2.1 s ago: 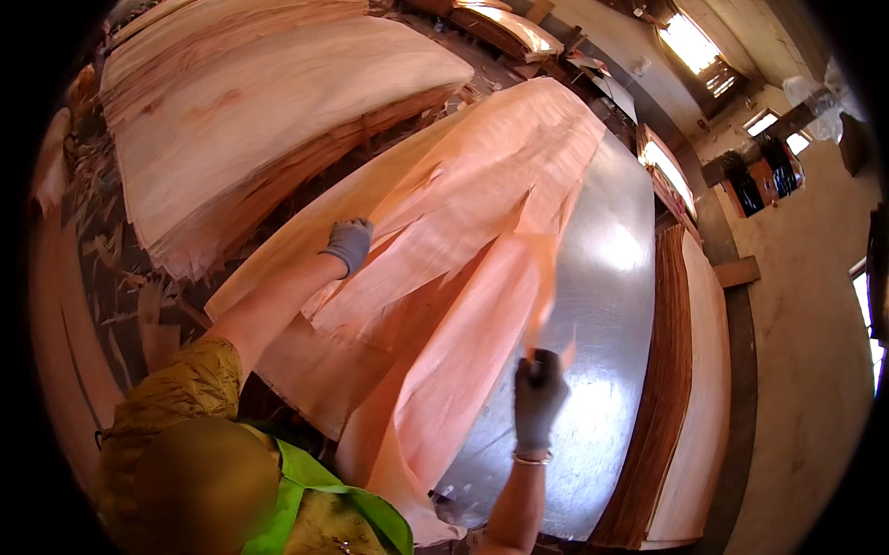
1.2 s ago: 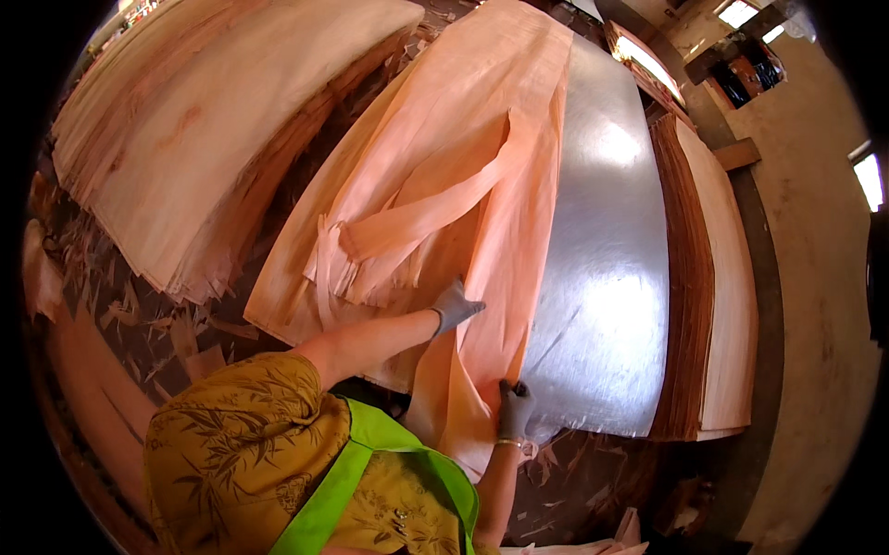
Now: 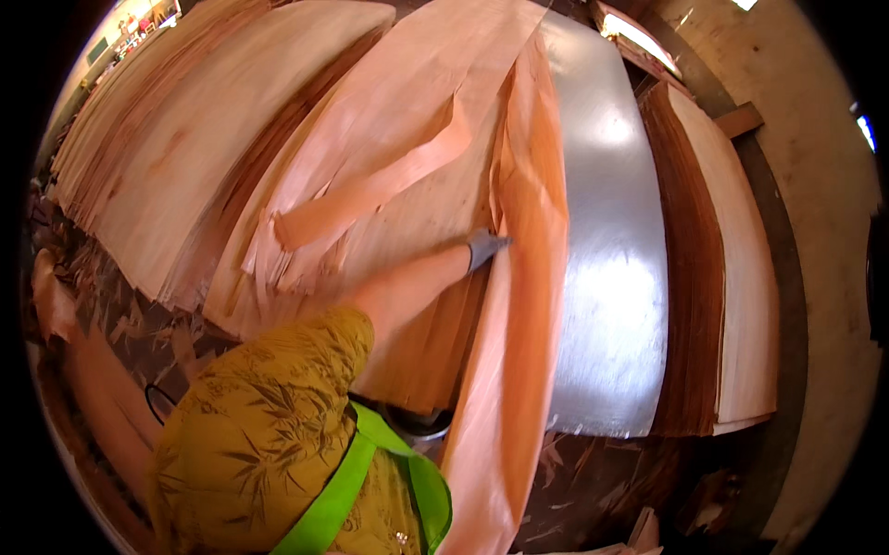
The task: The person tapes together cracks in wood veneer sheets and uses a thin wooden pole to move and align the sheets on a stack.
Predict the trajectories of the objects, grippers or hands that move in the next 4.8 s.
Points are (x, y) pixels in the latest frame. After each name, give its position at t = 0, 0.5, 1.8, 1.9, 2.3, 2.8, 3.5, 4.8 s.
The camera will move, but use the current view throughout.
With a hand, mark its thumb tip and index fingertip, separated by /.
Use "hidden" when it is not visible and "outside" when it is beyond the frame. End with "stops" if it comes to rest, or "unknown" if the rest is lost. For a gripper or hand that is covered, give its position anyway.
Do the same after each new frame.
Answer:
creased veneer sheet with a curled loose strip: (528, 291) (550, 253) (605, 243) (603, 222) (572, 210) stops
wide cracked veneer sheet: (382, 139) (382, 139) (382, 139) (382, 139) (389, 155) (392, 160) (406, 156) (384, 178)
thin bamboo pole: hidden hidden hidden hidden hidden hidden (304, 205) (249, 165)
small black-handled knife: hidden hidden (694, 283) (700, 263) (460, 313) (430, 359) (337, 304) (404, 341)
left hand: (510, 241)/(499, 239) (532, 313)/(543, 290) (495, 249)/(500, 214) (421, 238)/(417, 196) (329, 248)/(331, 233) (296, 285)/(284, 269) (268, 296)/(272, 290) (212, 317)/(208, 309)
right hand: outside (541, 520)/(538, 521) (688, 287)/(693, 292) (685, 260)/(690, 261) (458, 306)/(454, 304) (439, 314)/(426, 315) (333, 260)/(334, 268) (401, 306)/(405, 315)

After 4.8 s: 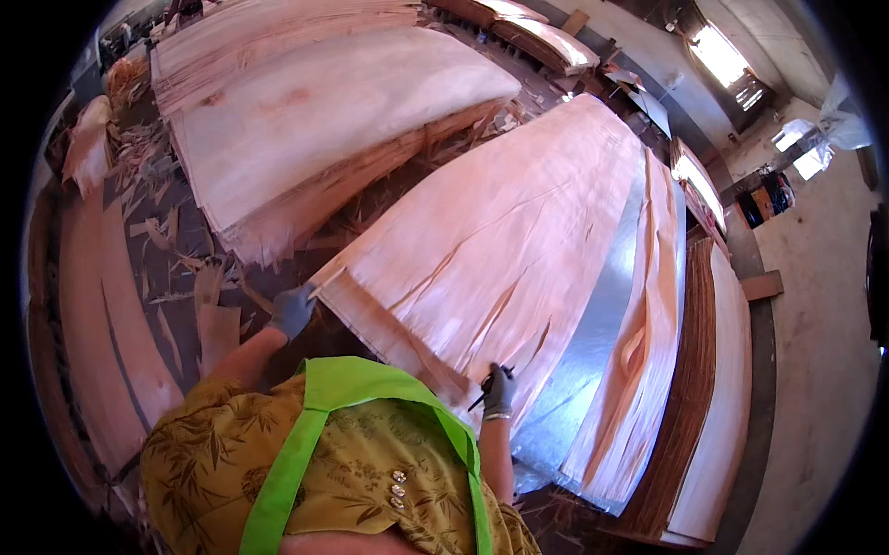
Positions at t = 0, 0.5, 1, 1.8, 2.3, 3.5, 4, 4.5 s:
wide cracked veneer sheet: (497, 250) (494, 247) (483, 268) (483, 268) (486, 269) (496, 260) (498, 253) (495, 252)
thin bamboo pole: (424, 187) (435, 178) (356, 170) (430, 233) (430, 236) (459, 218) (467, 209) (462, 212)
small black-handled knife: (486, 391) (479, 389) (504, 417) (495, 395) (490, 383) (506, 408) (502, 408) (496, 407)
left hand: (315, 297)/(314, 287) (332, 256)/(329, 250) (278, 237)/(276, 225) (357, 296)/(352, 295) (352, 274)/(362, 291) (370, 285)/(373, 297) (360, 287)/(362, 295) (355, 288)/(357, 296)
right hand: (494, 363)/(496, 371) (488, 358)/(487, 365) (507, 407)/(501, 408) (481, 380)/(494, 388) (483, 379)/(487, 384) (495, 404)/(498, 406) (492, 405)/(493, 407) (486, 405)/(489, 411)

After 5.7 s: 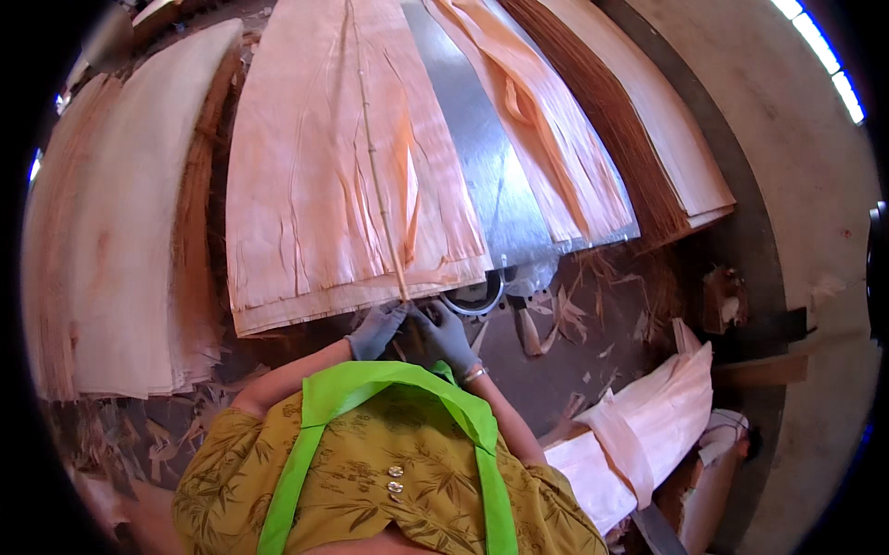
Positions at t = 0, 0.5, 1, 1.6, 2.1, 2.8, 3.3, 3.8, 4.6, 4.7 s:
creased veneer sheet with a curled loose strip: (529, 114) (529, 114) (546, 102) (524, 103) (539, 108) (537, 119) (571, 132) (586, 143) (584, 127) (587, 122)
thin bamboo pole: (371, 150) (423, 143) (469, 149) (516, 137) (528, 157) (502, 219) (589, 213) (644, 204) hidden hidden
small black-handled knife: hidden (557, 315) (570, 233) (567, 193) hidden hidden (621, 183) hidden hidden hidden
left hand: (408, 307)/(415, 314) (395, 290)/(391, 279) (445, 315)/(442, 305) (511, 350)/(498, 345) (562, 390)/(552, 391) (573, 506)/(580, 510) (577, 335)/(566, 339) (656, 253)/(644, 251) (557, 230)/(543, 239) (561, 227)/(554, 237)
right hand: (416, 312)/(420, 311) (547, 318)/(553, 313) (562, 240)/(573, 229) (566, 194)/(568, 194) (615, 170)/(611, 168) (618, 163)/(607, 159) (617, 148)/(612, 148) (623, 168)/(622, 172) (626, 186)/(630, 187) (627, 183)/(632, 185)

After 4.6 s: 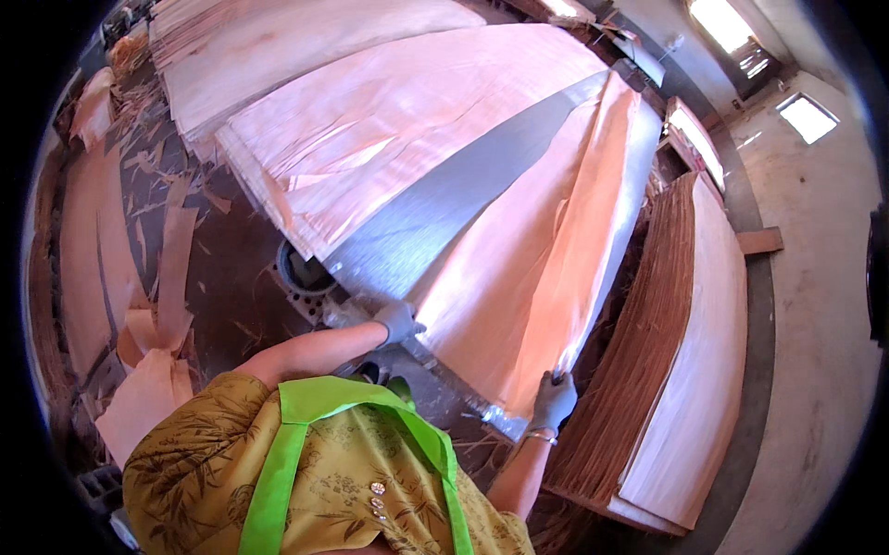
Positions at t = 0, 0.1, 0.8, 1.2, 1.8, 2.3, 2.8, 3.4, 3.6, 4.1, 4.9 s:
creased veneer sheet with a curled loose strip: (545, 250) (551, 247) (546, 202) (512, 158) (492, 181) (485, 190) (502, 185) (499, 177) (494, 178) (494, 179) (479, 193)
left hand: (426, 327)/(410, 322) (431, 328)/(421, 332) (396, 249)/(394, 256) (366, 195)/(365, 203) (351, 218)/(351, 221) (343, 232)/(342, 226) (387, 249)/(391, 233) (364, 247)/(366, 232) (357, 246)/(360, 233) (334, 246)/(337, 236) (351, 200)/(349, 198)
right hand: (549, 372)/(554, 379) (552, 368)/(557, 377) (551, 341)/(552, 358) (521, 295)/(520, 310) (487, 314)/(483, 324) (485, 346)/(484, 361) (496, 333)/(494, 348) (500, 328)/(498, 342) (502, 331)/(499, 343) (490, 332)/(490, 342) (492, 326)/(493, 336)

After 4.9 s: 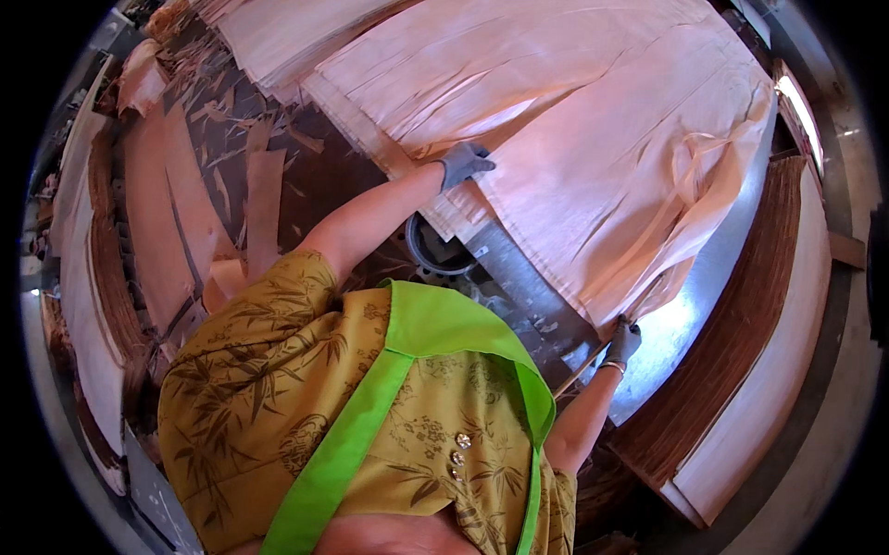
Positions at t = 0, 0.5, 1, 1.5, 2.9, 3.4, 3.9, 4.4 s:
creased veneer sheet with a curled loose strip: (632, 173) (640, 183) (642, 176) (635, 193) (647, 183) (665, 198) stops
thin bamboo pole: (581, 372) (581, 372) (581, 372) (581, 372) (581, 372) (581, 372) (733, 317) (743, 323)
small black-handled knife: hidden hidden hidden hidden (596, 347) (642, 396) hidden hidden
left hand: (494, 166)/(490, 161) (507, 205)/(503, 197) (506, 201)/(501, 197) (496, 209)/(488, 205) (483, 215)/(490, 209) (477, 213)/(491, 205) stops
right hand: (622, 314)/(620, 323) (629, 331)/(626, 336) (636, 335)/(631, 338) (643, 347)/(639, 351) (596, 345)/(621, 341) (639, 387)/(639, 391) (588, 396)/(589, 403) (582, 442)/(578, 446)

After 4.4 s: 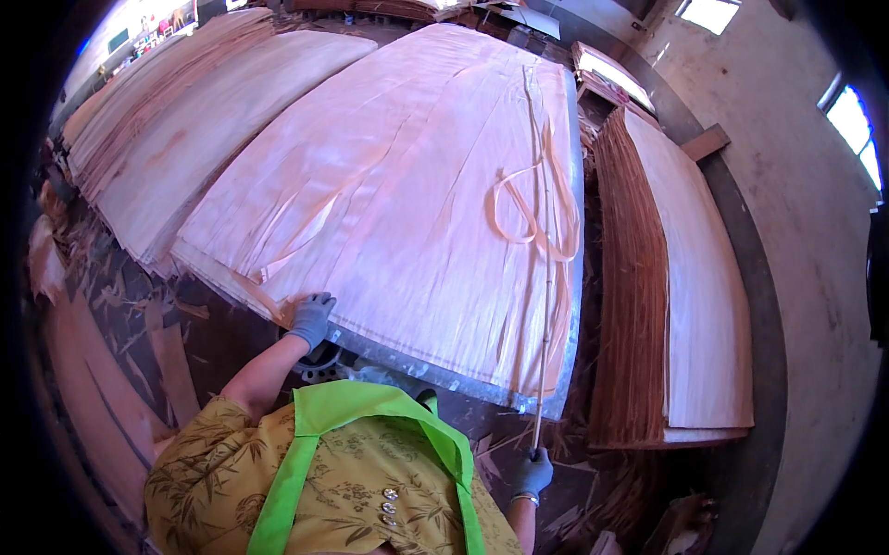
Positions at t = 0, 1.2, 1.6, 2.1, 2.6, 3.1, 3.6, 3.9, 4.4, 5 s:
thin bamboo pole: (546, 247) (567, 257) (585, 248) (579, 242) (575, 236) (588, 226) (548, 249) (516, 251) (457, 262) (457, 262)
small black-handled knife: hidden hidden hidden hidden hidden hidden hidden hidden (511, 393) (514, 431)
right hand: (533, 450)/(533, 456) (529, 457)/(530, 456) (551, 440)/(551, 444) (556, 409)/(556, 417) (552, 404)/(553, 413) (564, 374)/(565, 383) (513, 423)/(515, 419) (477, 401)/(479, 406) (505, 387)/(508, 382) (517, 425)/(516, 427)

